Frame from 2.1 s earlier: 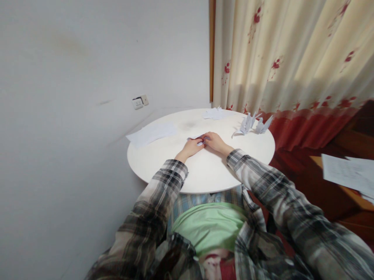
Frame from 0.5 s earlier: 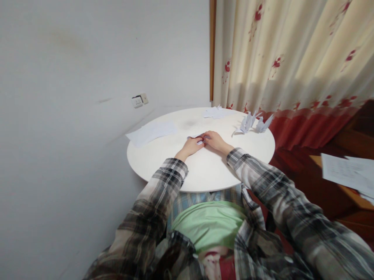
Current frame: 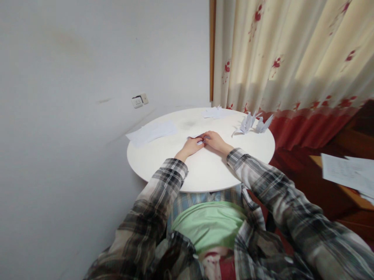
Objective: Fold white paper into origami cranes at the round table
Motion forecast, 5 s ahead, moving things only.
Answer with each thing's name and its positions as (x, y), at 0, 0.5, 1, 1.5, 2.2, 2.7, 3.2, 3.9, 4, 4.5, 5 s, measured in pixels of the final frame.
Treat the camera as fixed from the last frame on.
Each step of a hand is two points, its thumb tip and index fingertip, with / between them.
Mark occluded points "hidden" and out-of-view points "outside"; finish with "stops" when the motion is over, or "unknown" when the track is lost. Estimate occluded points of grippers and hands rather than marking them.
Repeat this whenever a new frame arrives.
left hand: (204, 144)/(205, 141) (204, 144)/(205, 142) (204, 144)/(205, 141) (204, 144)/(205, 142) (205, 143)/(201, 134) (205, 141)/(196, 129) (206, 141)/(197, 130) (205, 142)/(199, 130) (205, 142)/(200, 131) (206, 145)/(205, 134) (206, 143)/(206, 137)

